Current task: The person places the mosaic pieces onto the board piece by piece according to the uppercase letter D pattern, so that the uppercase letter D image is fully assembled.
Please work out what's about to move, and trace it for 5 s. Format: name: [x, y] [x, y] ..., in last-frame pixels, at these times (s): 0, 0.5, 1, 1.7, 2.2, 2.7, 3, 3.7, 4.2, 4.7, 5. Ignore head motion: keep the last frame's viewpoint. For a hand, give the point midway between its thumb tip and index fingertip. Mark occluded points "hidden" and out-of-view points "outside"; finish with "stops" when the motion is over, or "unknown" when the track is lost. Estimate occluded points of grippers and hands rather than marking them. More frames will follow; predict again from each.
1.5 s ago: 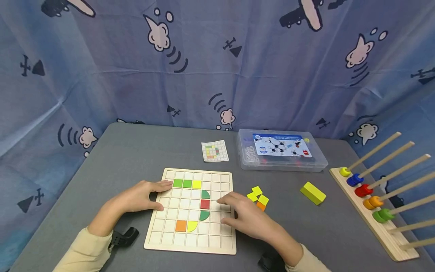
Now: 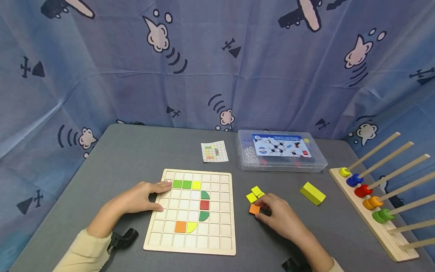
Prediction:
orange square tile: [254, 209] [233, 212] [194, 221] [168, 225] stops
yellow square tile: [261, 195] [261, 195] [261, 195] [261, 195] [261, 195] [261, 195] [261, 195] [261, 195] [263, 196] [259, 196] [245, 198]
right hand: [262, 211] [240, 214] [202, 222] [177, 226] [178, 226] [205, 210] [238, 201] [269, 196] [272, 198] [268, 197] [253, 199]

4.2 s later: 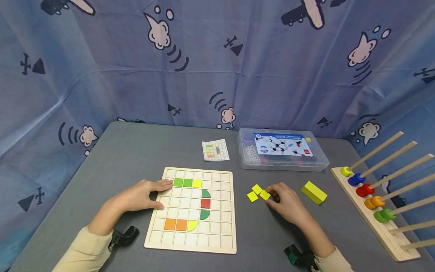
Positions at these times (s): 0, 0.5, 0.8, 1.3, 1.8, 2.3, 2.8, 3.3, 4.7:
yellow square tile: [264, 195] [261, 195] [246, 197] [203, 202] [175, 209] [172, 213] stops
right hand: [273, 197] [269, 196] [254, 198] [211, 203] [185, 209] [182, 213] [194, 204] [240, 189] [261, 186]

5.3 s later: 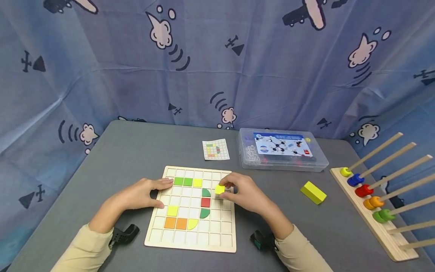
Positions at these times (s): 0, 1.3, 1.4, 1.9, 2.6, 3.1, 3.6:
yellow square tile: [220, 190] [175, 200] stops
yellow square tile: [253, 196] [253, 196] [253, 196] [253, 196] [253, 196] [252, 196] [240, 194]
right hand: [226, 191] [182, 202] [181, 202] [202, 193] [256, 192] [259, 195] [247, 195]

